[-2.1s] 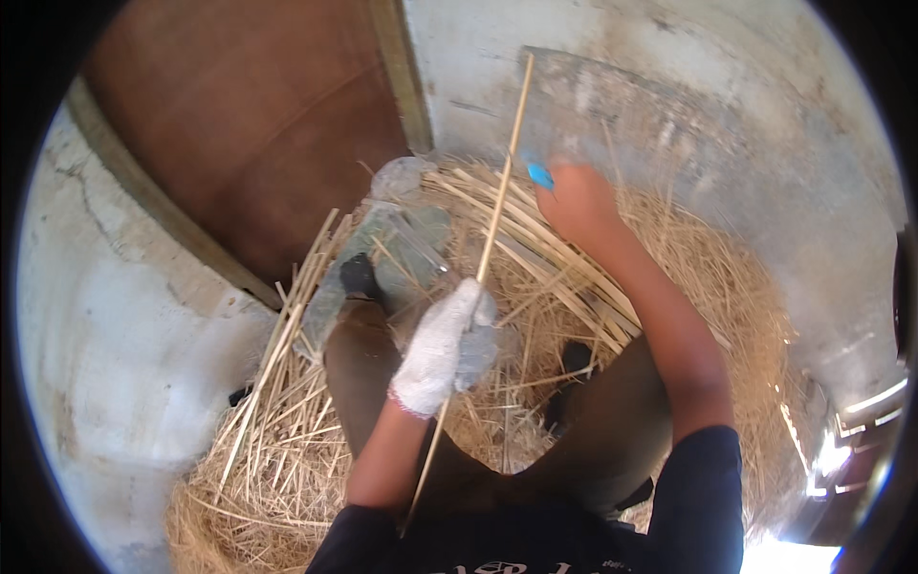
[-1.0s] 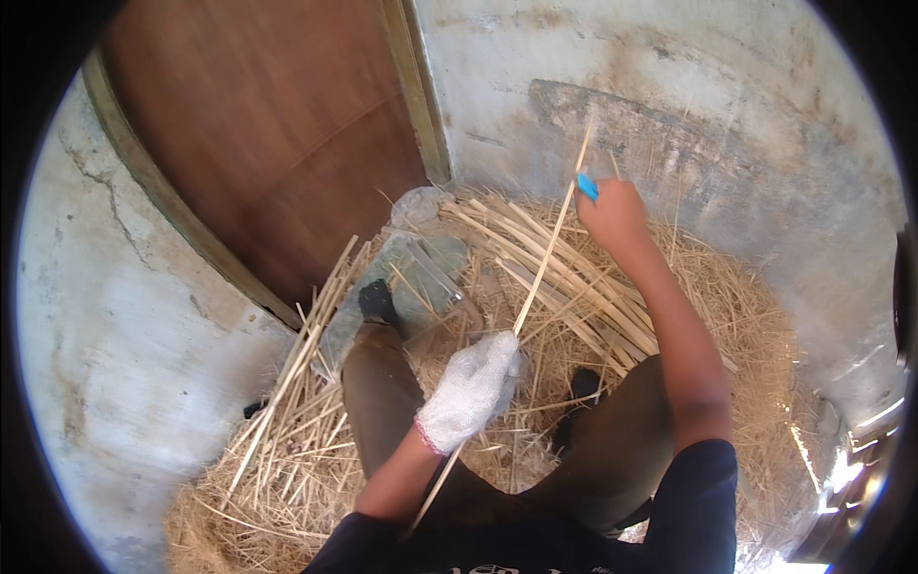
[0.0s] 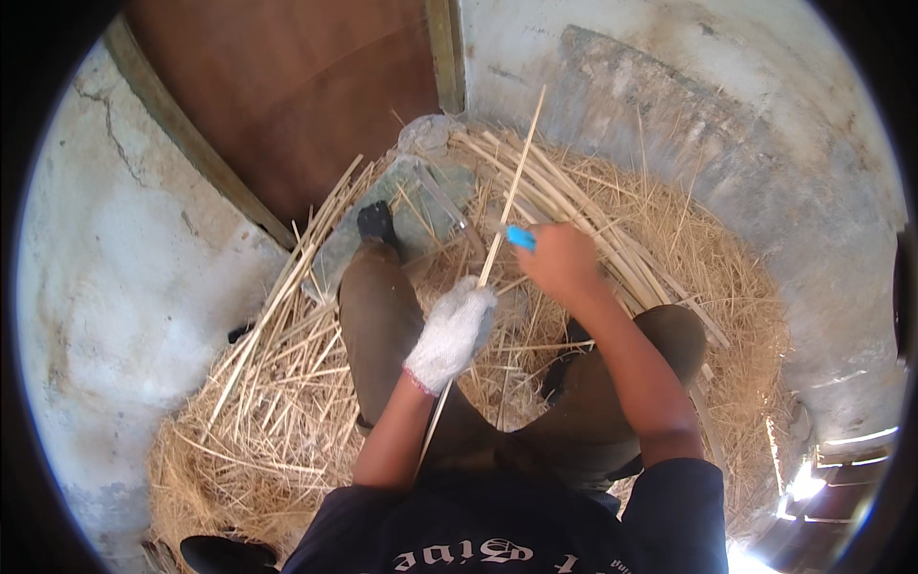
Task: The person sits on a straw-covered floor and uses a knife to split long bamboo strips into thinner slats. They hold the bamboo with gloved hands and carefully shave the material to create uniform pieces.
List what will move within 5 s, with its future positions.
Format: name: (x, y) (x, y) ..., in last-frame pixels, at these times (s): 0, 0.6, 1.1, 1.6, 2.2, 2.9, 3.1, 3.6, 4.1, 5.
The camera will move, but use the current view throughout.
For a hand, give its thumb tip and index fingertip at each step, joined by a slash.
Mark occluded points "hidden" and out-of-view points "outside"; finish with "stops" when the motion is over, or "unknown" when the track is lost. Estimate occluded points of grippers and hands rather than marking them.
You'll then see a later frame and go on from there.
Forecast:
long bamboo strip: (482, 284) (469, 288) (470, 288) (473, 288) (496, 310) (431, 337) (473, 271) (492, 247) (532, 288) (491, 259)
blue utility knife: (531, 241) (508, 243) (515, 244) (518, 238) (567, 192) (602, 175) (526, 229) (524, 227) (624, 159) (530, 223)
left hand: (493, 297)/(483, 303) (479, 291)/(475, 299) (477, 296)/(475, 305) (480, 298)/(477, 310) (489, 349)/(483, 362) (435, 396)/(434, 409) (479, 289)/(476, 306) (498, 265)/(491, 286) (518, 344)/(502, 355) (484, 296)/(487, 319)
right hand: (515, 237)/(536, 250) (505, 254)/(518, 259) (510, 252)/(524, 255) (512, 248)/(523, 251) (557, 200)/(569, 212) (585, 183)/(593, 195) (518, 232)/(527, 234) (526, 224)/(532, 219) (614, 167)/(615, 173) (509, 220)/(522, 217)

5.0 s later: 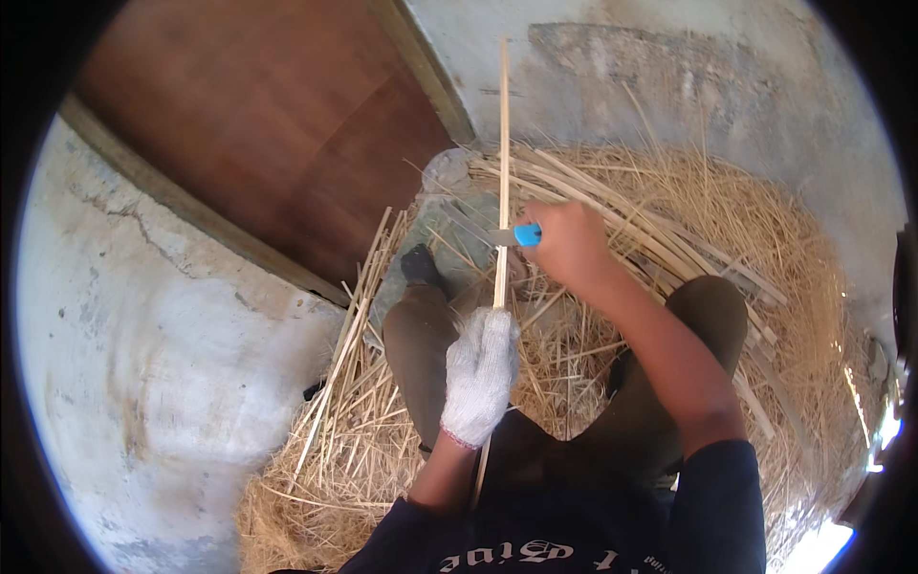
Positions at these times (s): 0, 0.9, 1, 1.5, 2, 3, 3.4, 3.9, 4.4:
long bamboo strip: (501, 280) (536, 305) (515, 297) (492, 292) (536, 312) (475, 316) (480, 314) (528, 323) (486, 321)
blue utility knife: (538, 234) (624, 154) (614, 162) (537, 247) (604, 168) (506, 284) (513, 246) (581, 182) (516, 249)
left hand: (500, 315)/(511, 336) (526, 387)/(525, 398) (515, 365)/(515, 377) (496, 342)/(494, 349) (526, 370)/(523, 382) (480, 347)/(478, 357) (488, 347)/(486, 361) (523, 379)/(519, 394) (497, 358)/(496, 368)
right hand: (518, 236)/(529, 231) (600, 157)/(608, 173) (586, 165)/(593, 177) (526, 242)/(531, 240) (596, 170)/(605, 170) (516, 283)/(520, 286) (523, 243)/(526, 245) (576, 199)/(580, 203) (532, 247)/(534, 247)

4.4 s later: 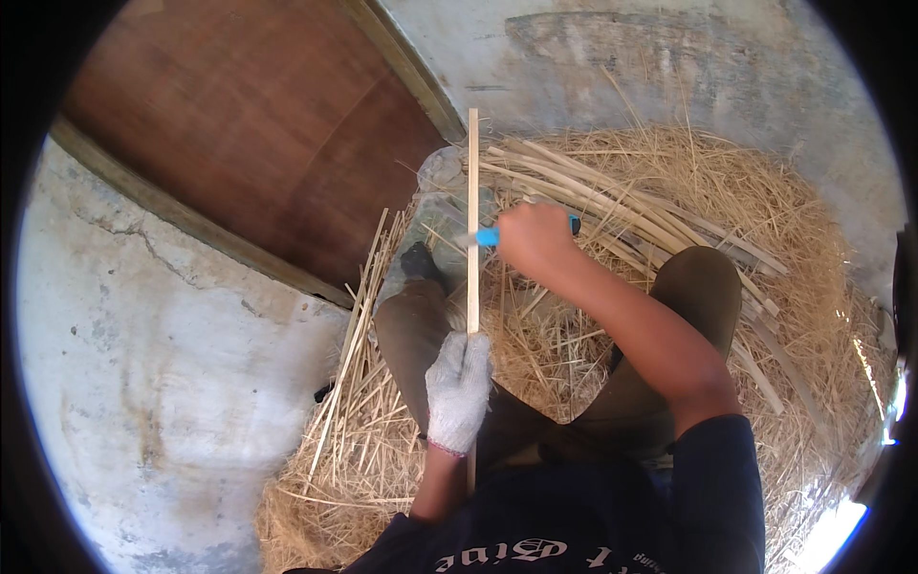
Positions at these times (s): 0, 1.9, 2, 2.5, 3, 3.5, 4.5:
long bamboo strip: (473, 306) (522, 339) (552, 356) (492, 251) (541, 252) (519, 271) (514, 287)
blue utility knife: (502, 235) (586, 161) (616, 142) (547, 182) (611, 126) (560, 193) (556, 196)
left hand: (486, 340)/(487, 351) (516, 412)/(512, 426) (516, 424)/(512, 436) (501, 271)/(508, 278) (538, 263)/(558, 282) (524, 250)/(534, 275) (519, 277)/(511, 289)
right hand: (517, 232)/(520, 232) (583, 165)/(588, 166) (597, 148)/(605, 153) (515, 174)/(509, 181) (576, 136)/(576, 140) (557, 202)/(566, 200) (561, 204)/(566, 204)

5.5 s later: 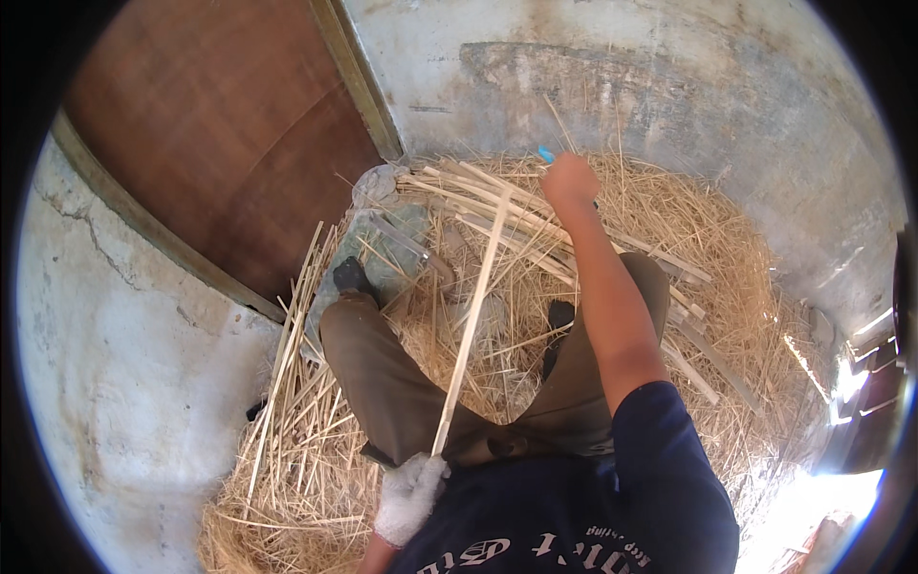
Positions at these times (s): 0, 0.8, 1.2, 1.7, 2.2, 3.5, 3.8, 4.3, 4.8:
long bamboo strip: (455, 385) (419, 319) (427, 314) (443, 316) (456, 359) (451, 379) (450, 385) (440, 389) (414, 351)
blue utility knife: (552, 159) (447, 258) (457, 237) (483, 202) (559, 158) (516, 188) (522, 185) (517, 184) (461, 222)
left hand: (436, 459)/(443, 475) (425, 376)/(430, 374) (430, 381)/(430, 377) (442, 391)/(439, 385) (448, 434)/(453, 434) (473, 500)/(435, 465) (456, 503)/(435, 476) (424, 497)/(427, 488) (418, 442)/(424, 441)
right hand: (544, 174)/(551, 179) (455, 255)/(456, 258) (460, 241)/(464, 237) (481, 205)/(487, 200) (544, 167)/(549, 171) (519, 193)/(518, 194) (525, 187)/(524, 189) (526, 186)/(528, 187) (454, 226)/(463, 223)

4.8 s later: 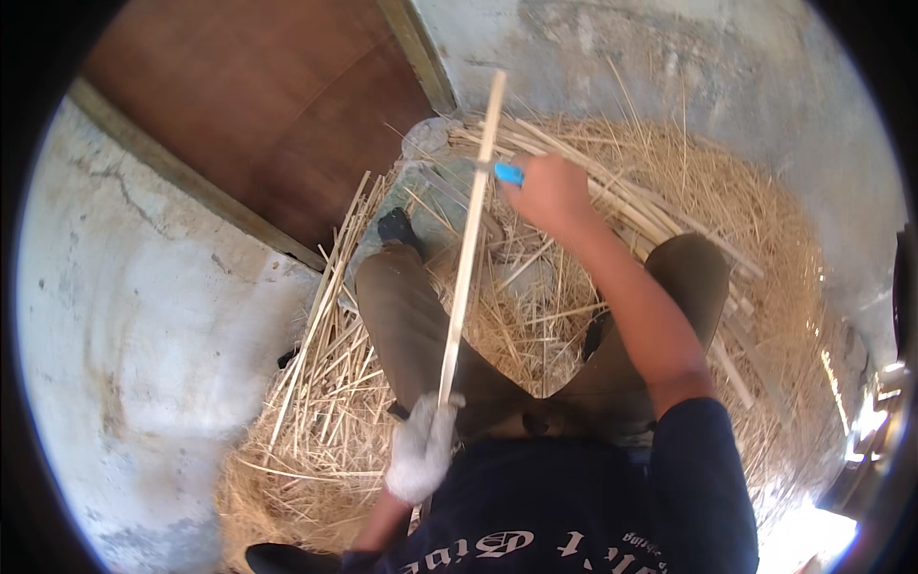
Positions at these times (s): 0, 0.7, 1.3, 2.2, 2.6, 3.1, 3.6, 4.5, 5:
long bamboo strip: (459, 309) (471, 257) (510, 280) (445, 268) (483, 272) (474, 277) (477, 273) (467, 266) (467, 263)
blue utility knife: (521, 177) (511, 188) (574, 152) (502, 215) (545, 171) (514, 189) stops
left hand: (452, 407)/(458, 405) (471, 324)/(485, 328) (490, 372)/(501, 381) (427, 350)/(438, 388) (456, 357)/(456, 397) (454, 350)/(454, 388) (456, 354)/(455, 391) (461, 354)/(459, 388) (462, 364)/(462, 398)
right hand: (513, 180)/(523, 177) (520, 191)/(521, 192) (566, 163)/(575, 166) (492, 212)/(505, 214) (522, 183)/(535, 187) (504, 202)/(515, 206) (506, 203)/(517, 205) (500, 195)/(513, 198) (507, 184)/(517, 185)

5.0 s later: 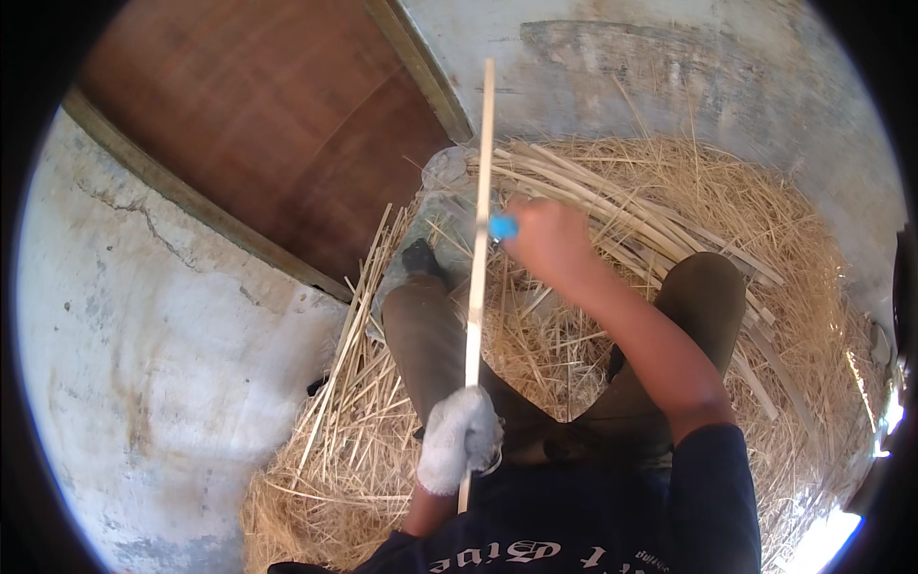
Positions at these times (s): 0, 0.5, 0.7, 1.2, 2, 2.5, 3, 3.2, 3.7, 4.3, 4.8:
long bamboo strip: (476, 298) (487, 292) (510, 305) (515, 315) (394, 208) (393, 215) (399, 210) (384, 217) (393, 201) (472, 230) (497, 248)
blue utility knife: (515, 227) (526, 236) (570, 173) (596, 167) (584, 250) (578, 269) stops
machete with wooden handle: (465, 227) (465, 227) (465, 227) (465, 227) (465, 227) (462, 217) (461, 208) (443, 160) outside (589, 132) (474, 179)
left hand: (475, 396)/(476, 428) (483, 395)/(480, 429) (491, 406)/(484, 441) (490, 423)/(484, 452) (400, 220)/(416, 200) (392, 222)/(411, 206) (404, 219)/(420, 204) (392, 225)/(404, 209) (395, 182)/(404, 172) (473, 238)/(488, 249) (503, 237)/(505, 268)
right hand: (513, 217)/(522, 217) (516, 220)/(532, 225) (549, 184)/(560, 192) (582, 181)/(591, 187) (583, 260)/(594, 253) (512, 260)/(515, 243) (496, 233)/(504, 237) (487, 187)/(498, 190) (548, 83)/(565, 92) (578, 150)/(592, 162) (577, 197)/(583, 193)

